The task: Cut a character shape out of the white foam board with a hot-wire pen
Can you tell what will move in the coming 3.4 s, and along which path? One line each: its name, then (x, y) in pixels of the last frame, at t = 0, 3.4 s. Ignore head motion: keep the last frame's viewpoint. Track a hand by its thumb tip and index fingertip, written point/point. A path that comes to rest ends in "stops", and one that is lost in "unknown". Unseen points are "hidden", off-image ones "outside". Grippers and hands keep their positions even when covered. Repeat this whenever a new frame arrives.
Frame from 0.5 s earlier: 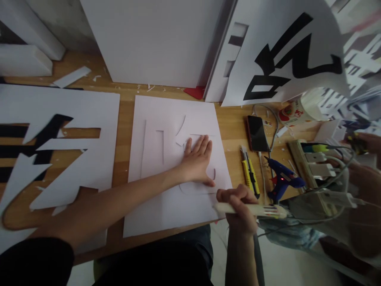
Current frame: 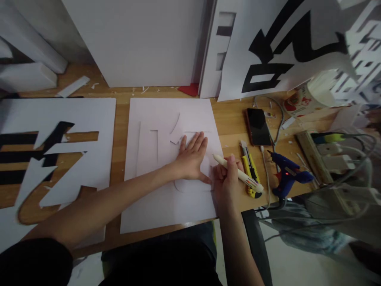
cream multicolor pen: (239, 174) (173, 200)
left hand: (210, 184)/(206, 138) (181, 159)/(195, 159)
right hand: (232, 154)/(228, 165) (174, 183)/(169, 199)

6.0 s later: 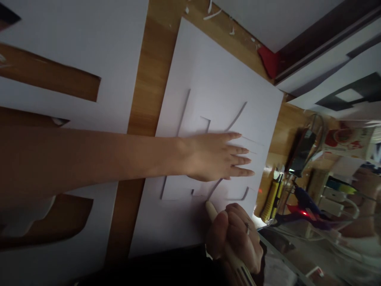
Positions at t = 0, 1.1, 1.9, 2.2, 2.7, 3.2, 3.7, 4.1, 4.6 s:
cream multicolor pen: (231, 253) (279, 239) (253, 218) (252, 220) (277, 262) (262, 245) (260, 244) (258, 243) (257, 241)
left hand: (223, 172)/(250, 179) (224, 167)/(240, 173) (228, 174)/(242, 173) (229, 175)/(242, 170) (229, 173)/(239, 171) (231, 174)/(239, 168) (231, 177)/(239, 167) (230, 177)/(241, 168) (228, 176)/(244, 170)
right hand: (220, 211)/(218, 235) (302, 245)/(265, 205) (243, 196)/(258, 190) (243, 198)/(256, 194) (279, 235)/(283, 231) (268, 223)/(265, 214) (266, 222)/(266, 213) (263, 220)/(265, 211) (266, 221)/(261, 209)

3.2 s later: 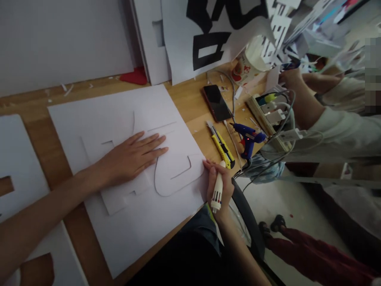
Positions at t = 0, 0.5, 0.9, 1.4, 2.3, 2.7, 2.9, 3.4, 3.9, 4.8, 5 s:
left hand: (155, 159)/(167, 149) (156, 161)/(167, 149) (156, 161)/(167, 149) (155, 162)/(168, 148) (157, 162)/(168, 149) (156, 161)/(168, 149) (157, 161)/(168, 149) (156, 161)/(168, 150) (157, 161)/(169, 150) (148, 152)/(147, 140) (146, 149)/(148, 142)

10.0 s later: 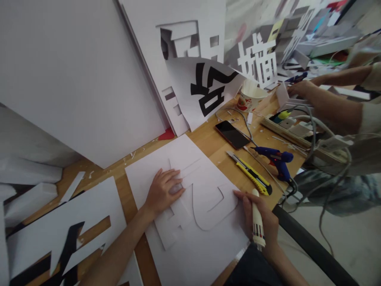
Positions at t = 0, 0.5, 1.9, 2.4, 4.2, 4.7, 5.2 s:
cream multicolor pen: (257, 220) (256, 220) (265, 246) (240, 238) (241, 230) (240, 222) (243, 225)
right hand: (241, 199)/(240, 194) (242, 199)/(240, 193) (241, 214)/(235, 207) (221, 222)/(220, 215) (228, 210)/(226, 202) (228, 213)/(223, 203) (230, 210)/(226, 201)

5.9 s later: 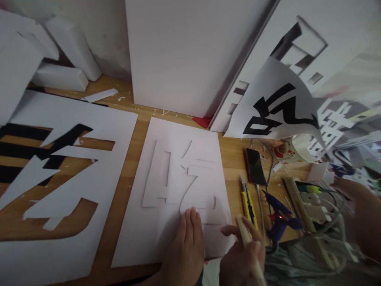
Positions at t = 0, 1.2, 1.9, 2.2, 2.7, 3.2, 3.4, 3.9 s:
cream multicolor pen: hidden (236, 229) (237, 228) (237, 228) (237, 228) (237, 228) (237, 229) (247, 231)
left hand: (198, 237)/(198, 217) (203, 244)/(204, 220) (200, 243)/(204, 221) (200, 244)/(204, 221) (200, 245)/(205, 221) (205, 267)/(208, 246) (209, 264)/(202, 229) (207, 253)/(199, 224)

